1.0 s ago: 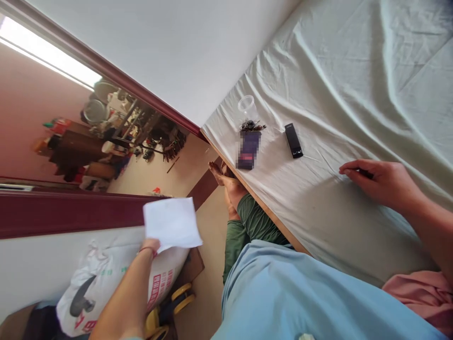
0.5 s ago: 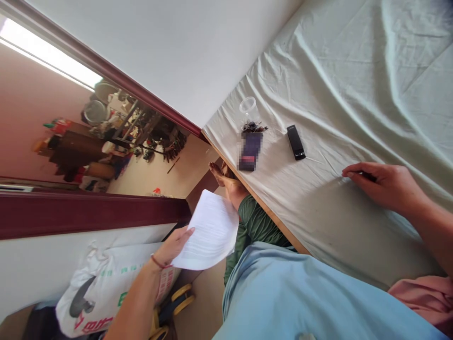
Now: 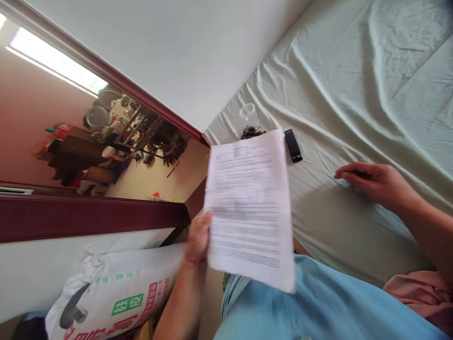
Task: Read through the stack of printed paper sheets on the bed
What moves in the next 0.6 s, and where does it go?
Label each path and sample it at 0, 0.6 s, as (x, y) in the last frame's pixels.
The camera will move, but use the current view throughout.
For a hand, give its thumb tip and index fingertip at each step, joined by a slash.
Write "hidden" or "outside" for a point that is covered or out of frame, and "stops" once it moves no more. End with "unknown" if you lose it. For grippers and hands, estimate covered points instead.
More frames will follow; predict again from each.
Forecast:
stack of printed paper sheets: (249, 208) (316, 189)
left hand: (211, 211)/(218, 211) (283, 199)/(280, 213)

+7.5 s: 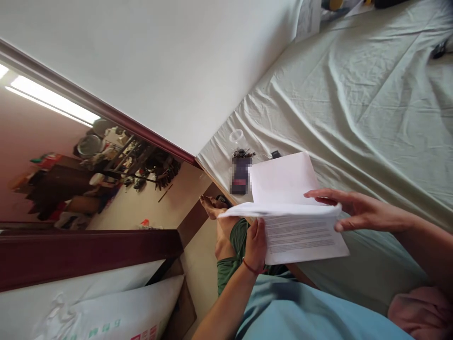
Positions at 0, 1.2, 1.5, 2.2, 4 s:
stack of printed paper sheets: (294, 215) (320, 215) (316, 216) (319, 220) (343, 230)
left hand: (264, 219)/(272, 222) (272, 191)/(278, 193) (274, 193)/(279, 193) (277, 190)/(282, 195) (294, 201)/(295, 203)
right hand: (336, 226)/(311, 201) (326, 188)/(323, 190) (325, 189)/(319, 190) (332, 162)/(330, 165) (288, 175)/(293, 177)

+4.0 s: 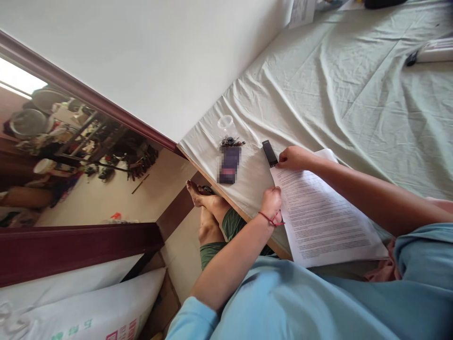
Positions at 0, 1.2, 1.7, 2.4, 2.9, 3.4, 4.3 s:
stack of printed paper sheets: (324, 215) (324, 210) (311, 207) (293, 203) (294, 195) (298, 192) (298, 198)
right hand: (277, 166)/(282, 168) (282, 163)/(272, 168) (279, 154)/(273, 157) (307, 183)/(307, 181) (312, 180)/(311, 176) (326, 174)/(324, 173) (316, 180)/(314, 180)

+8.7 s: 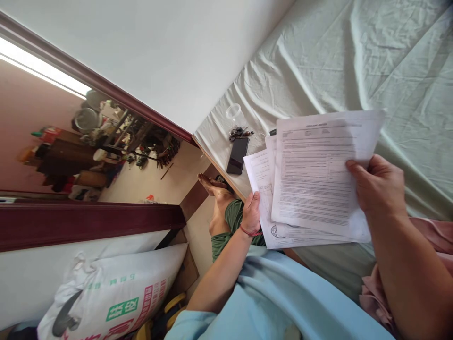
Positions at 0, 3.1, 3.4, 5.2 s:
stack of printed paper sheets: (311, 183) (274, 193) (282, 195) (282, 197)
left hand: (259, 191)/(263, 188) (250, 187)/(248, 199) (251, 188)/(250, 199) (252, 191)/(254, 196)
right hand: (345, 163)/(348, 163) (348, 167)/(354, 160) (381, 157)/(384, 144) (359, 159)/(369, 157)

